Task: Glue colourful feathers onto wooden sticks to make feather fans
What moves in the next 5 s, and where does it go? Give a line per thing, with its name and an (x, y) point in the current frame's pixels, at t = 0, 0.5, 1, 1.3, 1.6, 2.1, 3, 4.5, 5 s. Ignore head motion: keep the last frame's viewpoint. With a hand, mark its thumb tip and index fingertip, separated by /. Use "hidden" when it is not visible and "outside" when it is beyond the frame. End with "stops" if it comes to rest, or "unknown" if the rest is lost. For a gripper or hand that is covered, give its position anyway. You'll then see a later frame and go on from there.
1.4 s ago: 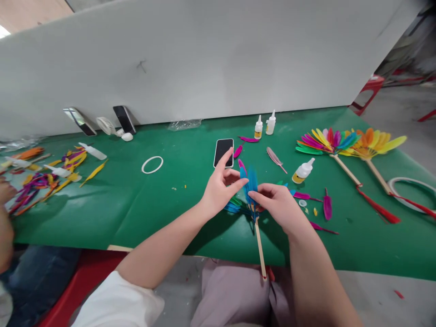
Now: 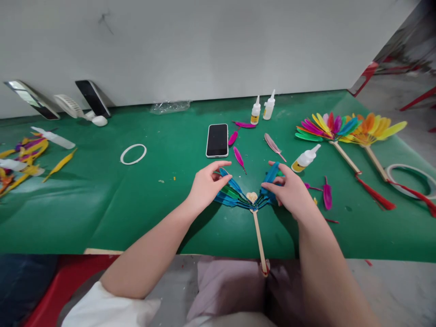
blue feather: (230, 181) (231, 182) (232, 183) (233, 184) (233, 184) (231, 183) (232, 188) (214, 169) (221, 177)
blue feather: (270, 177) (270, 177) (270, 177) (270, 177) (269, 177) (270, 180) (250, 192) (242, 182) (236, 188)
left hand: (230, 177)/(231, 165) (231, 177)/(232, 166) (232, 179)/(233, 168) (233, 180)/(234, 169) (232, 180)/(234, 169) (224, 169)/(229, 162) (228, 179)/(229, 160) (204, 161)/(204, 149) (230, 179)/(233, 167)
right hand: (262, 183)/(268, 163) (262, 182)/(268, 162) (263, 182)/(268, 162) (263, 182)/(269, 163) (262, 183)/(268, 165) (264, 183)/(271, 171) (268, 178)/(269, 168) (245, 184)/(245, 170) (240, 185)/(239, 172)

